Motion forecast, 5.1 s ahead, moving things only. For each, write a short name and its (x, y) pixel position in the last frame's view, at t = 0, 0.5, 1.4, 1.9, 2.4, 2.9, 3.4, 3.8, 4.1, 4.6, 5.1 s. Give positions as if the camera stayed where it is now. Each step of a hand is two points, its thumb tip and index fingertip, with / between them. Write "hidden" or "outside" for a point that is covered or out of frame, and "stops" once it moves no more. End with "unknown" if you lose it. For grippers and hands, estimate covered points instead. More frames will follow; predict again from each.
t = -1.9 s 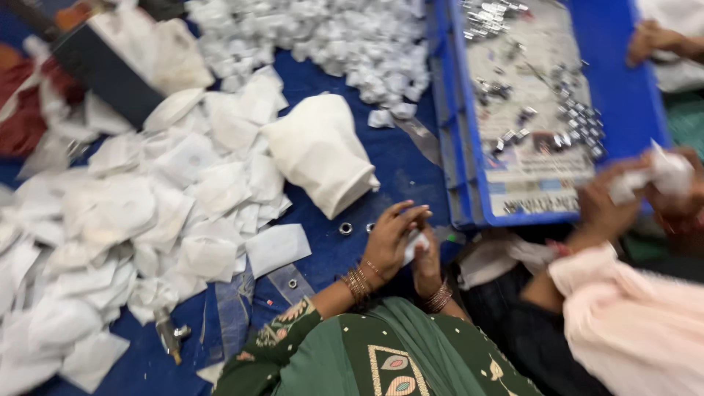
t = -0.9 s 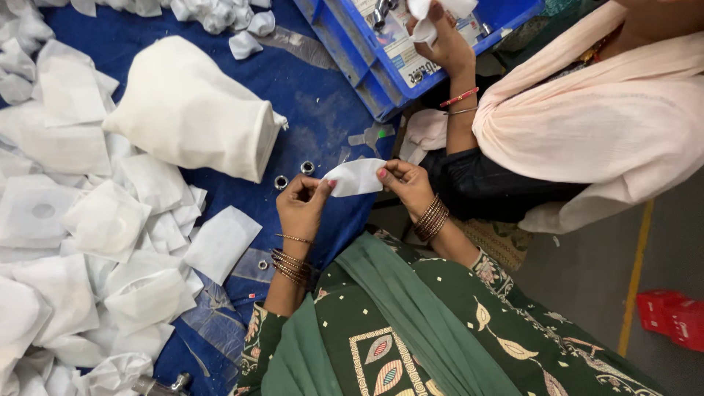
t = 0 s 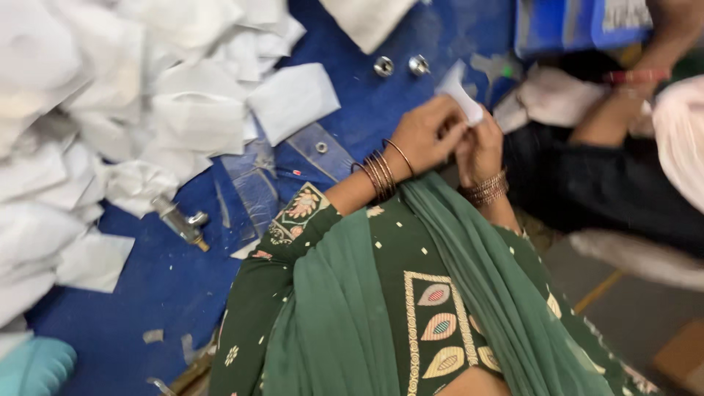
small white pouch: (459, 95) (446, 51) (443, 95) (447, 75) (462, 78) (469, 76) (432, 124) (437, 117) (451, 111) (452, 111) (462, 101)
chrome metal fitting: (383, 67) (394, 67) (414, 66) (414, 37) (456, 66) hidden hidden hidden hidden hidden hidden
left hand: (465, 128)/(459, 121) (411, 43)/(409, 36) (404, 68)/(417, 57) (413, 45)/(425, 68) (446, 73)/(445, 60) (448, 112)/(441, 106) (430, 117)/(445, 107) (445, 121)/(448, 106) (454, 104)/(456, 91) (438, 111)/(451, 98) (455, 116)/(464, 93)
right hand: (477, 113)/(468, 100) (456, 77)/(440, 61) (459, 111)/(448, 91) (463, 106)/(450, 84) (472, 90)/(466, 76) (460, 113)/(455, 84) (468, 112)/(455, 84) (466, 107)/(438, 93) (453, 119)/(451, 96) (449, 119)/(450, 94) (455, 109)/(455, 86)

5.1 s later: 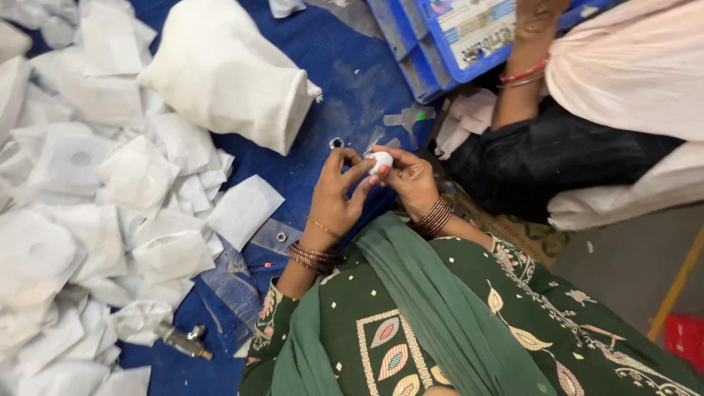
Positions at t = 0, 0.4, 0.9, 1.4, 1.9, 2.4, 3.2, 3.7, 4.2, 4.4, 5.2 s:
small white pouch: (381, 163) (375, 101) hidden hidden hidden hidden hidden hidden hidden hidden hidden
chrome metal fitting: (337, 144) (337, 144) (337, 144) (337, 144) (337, 144) (337, 144) (337, 144) (337, 144) (363, 155) (375, 160) (360, 140)
small white pouch: hidden hidden hidden hidden hidden (347, 141) (355, 135) (376, 132) (375, 135) (405, 120) (411, 123)
large white cloth bag: (229, 75) (229, 75) (229, 75) (227, 61) (218, 63) (201, 71) (197, 154) stops
left hand: (373, 180)/(372, 160) (369, 117)/(365, 100) (377, 46)/(371, 32) (293, 106)/(287, 79) (293, 117)/(290, 86) (289, 115)/(280, 95) (368, 148)/(371, 140) (372, 155)/(370, 146) (343, 147)/(341, 143) (362, 158)/(359, 153) (351, 148)/(349, 122)
right hand: (381, 169)/(377, 149) (386, 116)/(377, 101) (377, 123)/(368, 117) (306, 102)/(306, 83) (301, 87)/(298, 73) (364, 135)/(364, 129) (374, 150)/(371, 131) (403, 137)/(391, 131) (394, 152)/(382, 143) (404, 131)/(391, 125) (409, 138)/(394, 119)

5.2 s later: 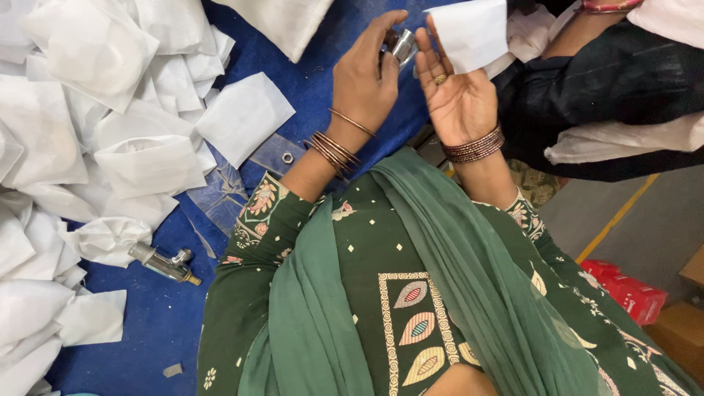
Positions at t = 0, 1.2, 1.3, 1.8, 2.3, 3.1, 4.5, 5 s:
chrome metal fitting: (403, 46) (425, 67) (419, 70) hidden hidden hidden hidden hidden
small white pouch: (469, 34) (448, 22) (447, 26) (396, 81) (408, 66) (438, 49) (451, 38) outside
left hand: (392, 54)/(399, 17) (415, 65)/(416, 49) (411, 62)/(412, 32) (392, 77)/(409, 57) (402, 67)/(408, 39) (427, 62)/(426, 29) (414, 67)/(446, 33) (375, 34)/(385, 25)
right hand: (462, 54)/(448, 26) (439, 66)/(430, 30) (434, 73)/(424, 37) (429, 68)/(422, 39) (425, 72)/(417, 39) (442, 67)/(449, 28) (448, 45)/(447, 11) outside

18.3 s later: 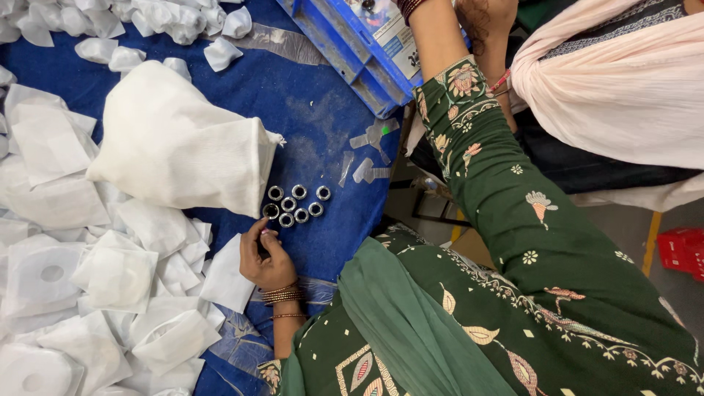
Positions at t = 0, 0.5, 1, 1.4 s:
left hand: (265, 233)/(266, 219) (266, 234)/(266, 219) (273, 218)/(274, 207) (275, 208)/(273, 198)

